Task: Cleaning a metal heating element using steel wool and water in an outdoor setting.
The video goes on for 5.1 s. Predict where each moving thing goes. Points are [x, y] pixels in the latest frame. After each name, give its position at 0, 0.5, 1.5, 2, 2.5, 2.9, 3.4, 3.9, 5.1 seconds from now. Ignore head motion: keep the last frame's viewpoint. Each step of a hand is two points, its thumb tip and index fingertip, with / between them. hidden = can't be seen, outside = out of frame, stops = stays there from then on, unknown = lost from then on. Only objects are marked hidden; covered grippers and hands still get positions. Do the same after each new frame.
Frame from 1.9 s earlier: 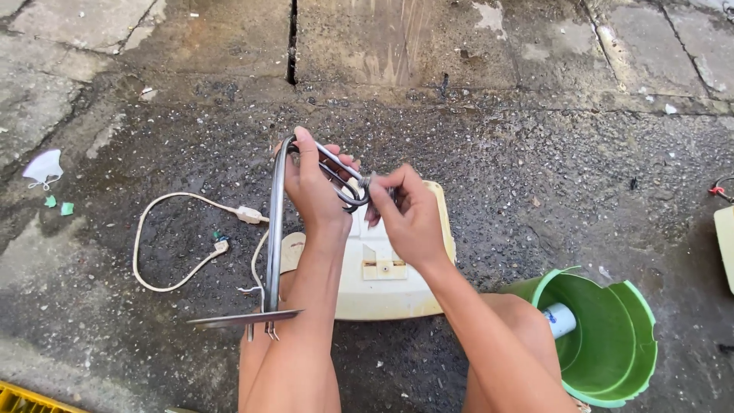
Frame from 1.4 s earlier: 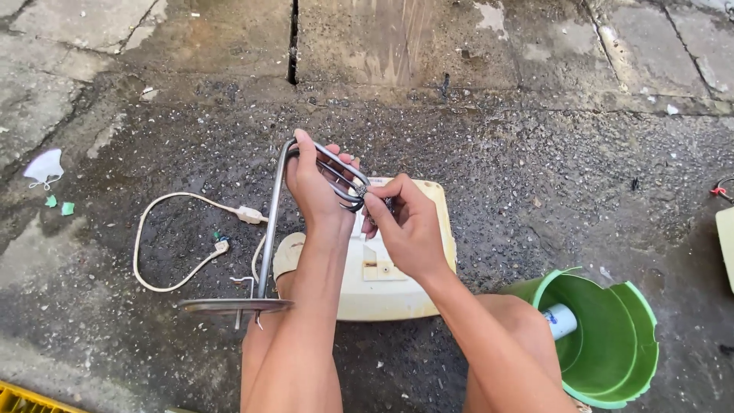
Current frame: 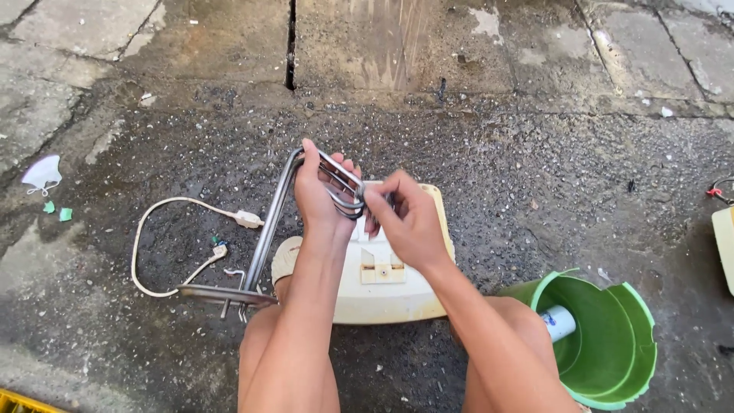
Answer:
metal heating element: [280, 195] [294, 187] [357, 189] [358, 181] stops
steel wool scrubber: [365, 193] [369, 187] [407, 171] [396, 190] [385, 187] [395, 176] [398, 175] [385, 183] [388, 194]
left hand: [302, 141]/[320, 158] [320, 136]/[345, 153] [343, 142]/[372, 158] [339, 136]/[367, 150] [348, 140]/[359, 143] [340, 140]/[355, 146] [339, 134]/[355, 140] [335, 140]/[349, 147] [339, 138]/[357, 147]
right hand: [370, 192]/[368, 194] [375, 184]/[372, 186] [403, 179]/[409, 161] [396, 197]/[391, 180] [391, 187]/[376, 172] [398, 187]/[391, 163] [412, 182]/[406, 155] [398, 175]/[379, 162] [380, 204]/[382, 176]

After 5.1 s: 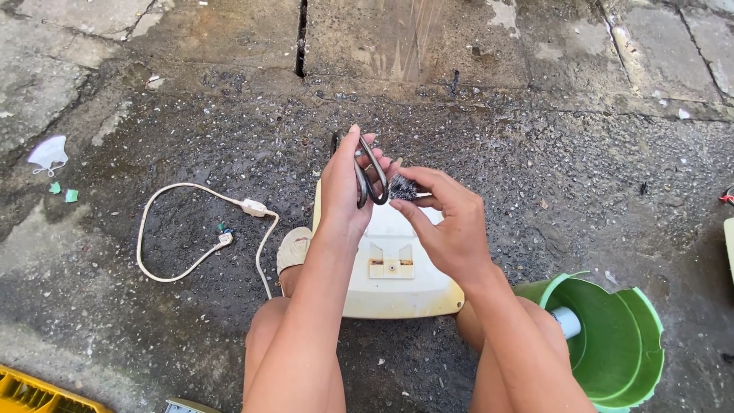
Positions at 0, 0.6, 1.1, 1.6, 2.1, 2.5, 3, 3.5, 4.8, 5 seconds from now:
metal heating element: [370, 170] [375, 171] [375, 171] [375, 172] [378, 172] [376, 171] [372, 168] [373, 167] [364, 131] [361, 131]
steel wool scrubber: [401, 187] [405, 190] [399, 194] [405, 190] [403, 187] [402, 185] [403, 190] [394, 196] stops
left hand: [352, 127]/[369, 137] [374, 138]/[376, 143] [373, 146]/[373, 150] [377, 147]/[374, 152] [374, 143]/[371, 148] [373, 142]/[370, 148] [371, 144]/[369, 149] [367, 141]/[364, 146] [319, 116]/[347, 137] [320, 115]/[343, 136]
right hand: [393, 197]/[397, 168] [393, 192]/[395, 178] [386, 193]/[389, 181] [391, 186]/[393, 175] [387, 183]/[388, 172] [390, 177]/[390, 167] [390, 185]/[389, 173] [386, 192]/[389, 180] [385, 194]/[381, 182] [381, 199]/[378, 188]

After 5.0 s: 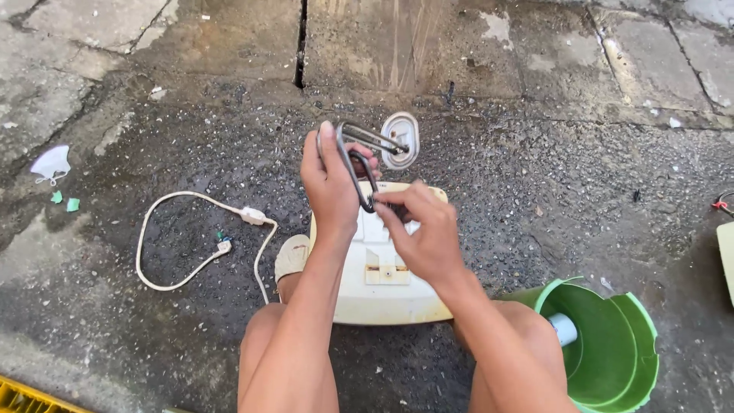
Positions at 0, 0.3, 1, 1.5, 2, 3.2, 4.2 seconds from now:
metal heating element: [359, 143] [353, 139] [353, 141] [352, 149] [387, 166] [382, 200] [428, 178]
steel wool scrubber: [392, 209] [396, 203] [393, 195] [400, 194] [430, 189] hidden [570, 311]
left hand: [320, 129]/[342, 148] [311, 130]/[337, 148] [311, 135]/[337, 150] [313, 141]/[337, 153] [346, 148]/[368, 166] [350, 204]/[362, 217] [414, 165]/[412, 179]
right hand: [379, 208]/[376, 197] [389, 198]/[388, 190] [387, 200]/[387, 194] [389, 199]/[389, 194] [426, 190]/[430, 183] [608, 340]/[616, 334] [568, 314]/[572, 312]

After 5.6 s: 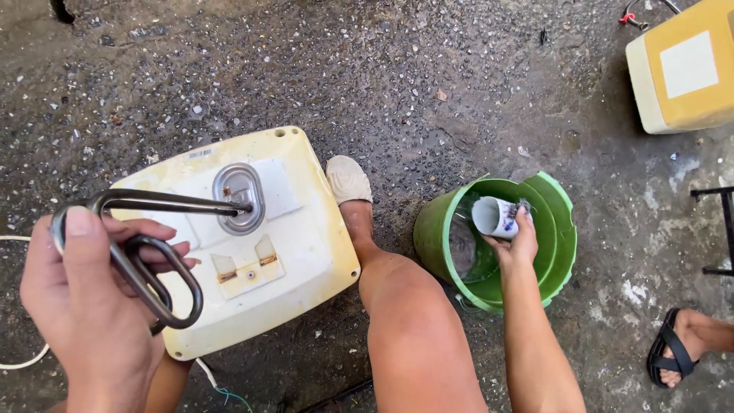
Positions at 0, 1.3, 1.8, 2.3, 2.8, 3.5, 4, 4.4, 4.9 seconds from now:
metal heating element: [135, 212] [43, 268] [87, 320] [56, 322] [72, 344] outside outside outside [98, 264]
steel wool scrubber: [520, 210] [421, 191] [186, 171] outside [27, 166] [231, 200] [210, 235] [271, 219] [556, 210]
white printed plastic cup: [495, 217] [373, 226] outside outside hidden outside outside outside [535, 316]
left hand: [76, 217]/[108, 229] outside [74, 293]/[69, 273] [55, 293]/[61, 271] [66, 315]/[70, 297] outside outside outside [102, 274]/[87, 263]
right hand: [523, 210]/[518, 208] [429, 195]/[413, 193] [195, 165]/[187, 167] outside/[31, 129] [15, 195]/[65, 148] [223, 206]/[237, 187] [222, 247]/[218, 229] [285, 233]/[282, 212] [552, 224]/[567, 213]

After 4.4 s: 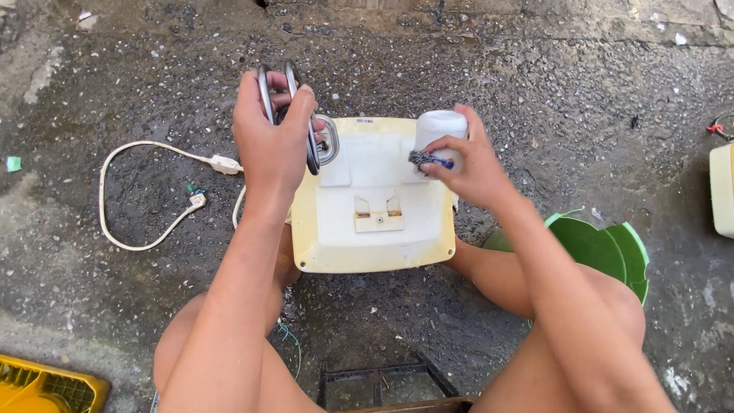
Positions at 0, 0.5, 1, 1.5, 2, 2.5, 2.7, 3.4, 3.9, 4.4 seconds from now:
metal heating element: [300, 115] [372, 132] [378, 139] [382, 129] [383, 126] [382, 126] [384, 128] [384, 131] [368, 103] [334, 82]
steel wool scrubber: [421, 159] [587, 223] [589, 181] [392, 207] [394, 203] [400, 207] [399, 201] [379, 202] [391, 180] [373, 200]
white printed plastic cup: [440, 140] [599, 232] [568, 248] stops
left hand: [306, 91]/[293, 87] [375, 137]/[363, 131] [382, 151]/[369, 133] [388, 140]/[375, 122] [388, 138]/[376, 120] [384, 139]/[372, 122] [387, 139]/[375, 123] [385, 141]/[372, 130] [372, 108]/[356, 98] [336, 85]/[322, 81]
right hand: [427, 171]/[430, 157] [584, 231]/[594, 228] [582, 193]/[595, 176] [392, 211]/[390, 202] [392, 206]/[395, 196] [400, 209]/[397, 200] [399, 206]/[398, 195] [374, 205]/[378, 199] [389, 191]/[385, 181] [377, 197]/[374, 192]

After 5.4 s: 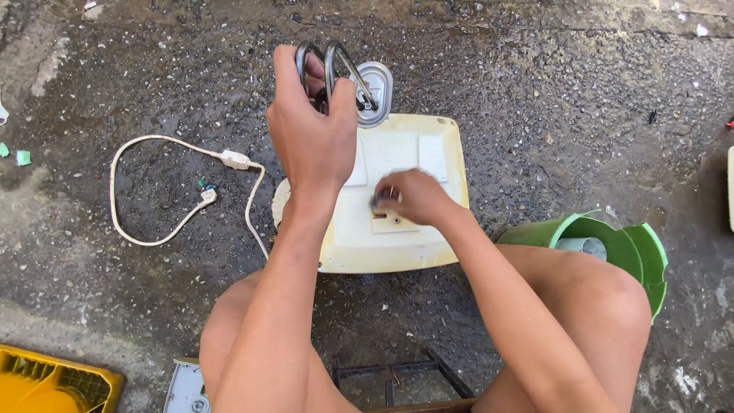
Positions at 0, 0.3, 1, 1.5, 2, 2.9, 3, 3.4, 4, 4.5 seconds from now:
metal heating element: [342, 78] [315, 72] [258, 61] [263, 75] [286, 54] [402, 73] [406, 74] [403, 74] [416, 76] [418, 75]
steel wool scrubber: [384, 196] [391, 173] [438, 160] [415, 136] [452, 114] [429, 131] [429, 124] [425, 121] [429, 125] [426, 118]
left hand: [338, 83]/[326, 78] [308, 75]/[299, 75] [259, 82]/[243, 68] [259, 93]/[245, 82] [266, 78]/[281, 77] [374, 90]/[369, 74] [375, 91]/[367, 74] [370, 90]/[364, 68] [370, 80]/[367, 52] [373, 85]/[366, 54]
right hand: [386, 203]/[384, 196] [388, 182]/[388, 167] [432, 172]/[436, 156] [413, 151]/[409, 140] [451, 128]/[452, 103] [425, 133]/[428, 110] [424, 133]/[428, 111] [416, 128]/[422, 111] [423, 133]/[427, 115] [415, 133]/[419, 107]

